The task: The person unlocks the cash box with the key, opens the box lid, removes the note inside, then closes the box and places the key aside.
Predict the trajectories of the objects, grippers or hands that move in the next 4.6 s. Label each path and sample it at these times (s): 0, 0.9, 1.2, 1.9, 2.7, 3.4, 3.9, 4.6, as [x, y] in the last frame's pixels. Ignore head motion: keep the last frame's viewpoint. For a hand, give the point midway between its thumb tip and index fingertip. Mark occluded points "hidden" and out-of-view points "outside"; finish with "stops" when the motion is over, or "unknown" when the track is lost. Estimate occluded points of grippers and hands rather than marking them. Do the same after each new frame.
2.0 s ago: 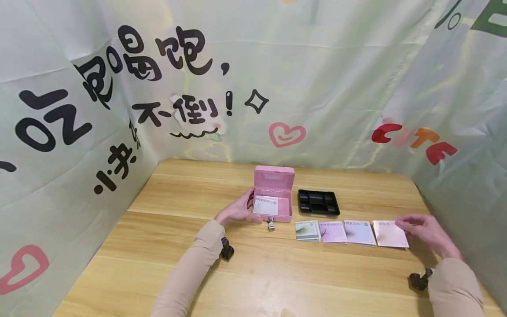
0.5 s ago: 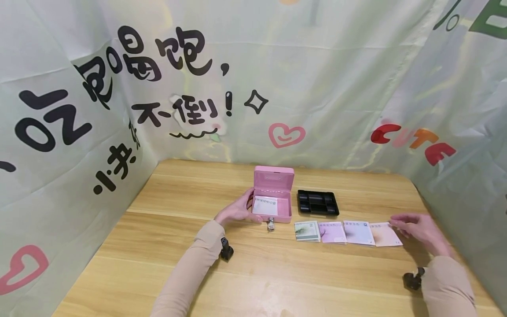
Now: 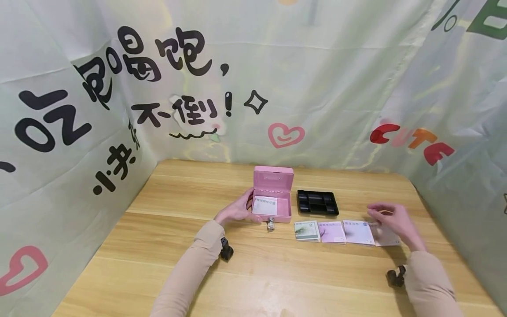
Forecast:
right hand: [374, 211] [308, 202] [289, 202] [270, 202] [269, 205] [269, 203] [272, 200] [273, 196]

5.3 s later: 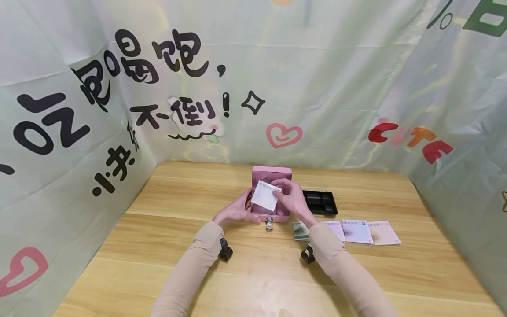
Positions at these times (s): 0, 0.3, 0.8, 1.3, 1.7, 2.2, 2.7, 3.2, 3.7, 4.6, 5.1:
pale green folded banknote: [266, 195] [268, 196] [277, 204] [288, 220] [297, 232] [303, 244] [308, 252] [310, 255] stops
right hand: [277, 189] [281, 190] [289, 198] [300, 213] [308, 223] [313, 235] [318, 243] [318, 247] [318, 247] [321, 247] [324, 240]

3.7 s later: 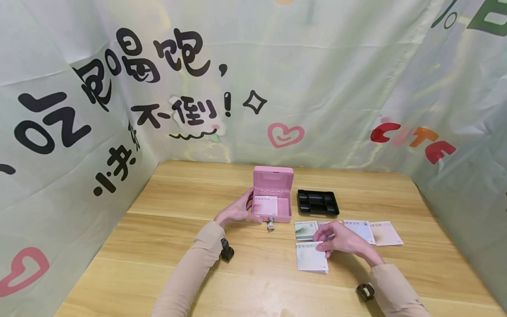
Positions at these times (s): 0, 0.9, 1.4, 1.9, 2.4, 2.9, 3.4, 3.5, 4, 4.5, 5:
right hand: [320, 248] [323, 247] [325, 240] [316, 221] [300, 207] [284, 197] [276, 199] [276, 200] [273, 203] stops

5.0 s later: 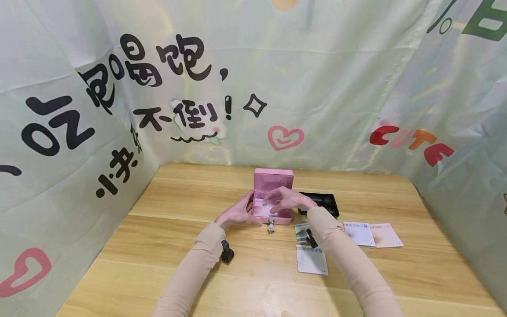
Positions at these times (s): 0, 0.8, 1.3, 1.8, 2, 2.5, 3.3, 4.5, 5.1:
pink folded banknote: [265, 208] [264, 208] [265, 208] [266, 207] [266, 207] [266, 207] [268, 201] [290, 213] [311, 226]
right hand: [271, 208] [271, 208] [271, 206] [272, 203] [272, 203] [272, 201] [277, 194] [300, 205] [321, 217]

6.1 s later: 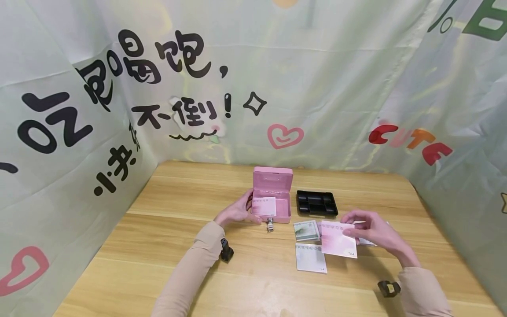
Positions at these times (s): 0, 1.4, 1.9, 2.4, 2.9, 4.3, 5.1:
pink folded banknote: [338, 240] [344, 260] [344, 261] [339, 268] stops
right hand: [349, 230] [349, 249] [349, 250] [354, 241] [321, 215] [270, 206] [272, 204]

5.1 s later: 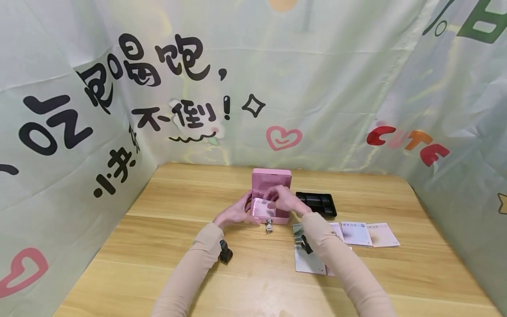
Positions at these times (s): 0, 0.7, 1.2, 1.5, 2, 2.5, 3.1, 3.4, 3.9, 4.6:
pink folded banknote: [264, 208] [266, 205] [267, 202] [269, 201] [277, 202] [294, 202] [322, 221] [337, 229] [358, 240] [377, 256]
right hand: [271, 205] [272, 202] [276, 196] [278, 195] [288, 195] [306, 195] [332, 213] [347, 220] [368, 230] [384, 245]

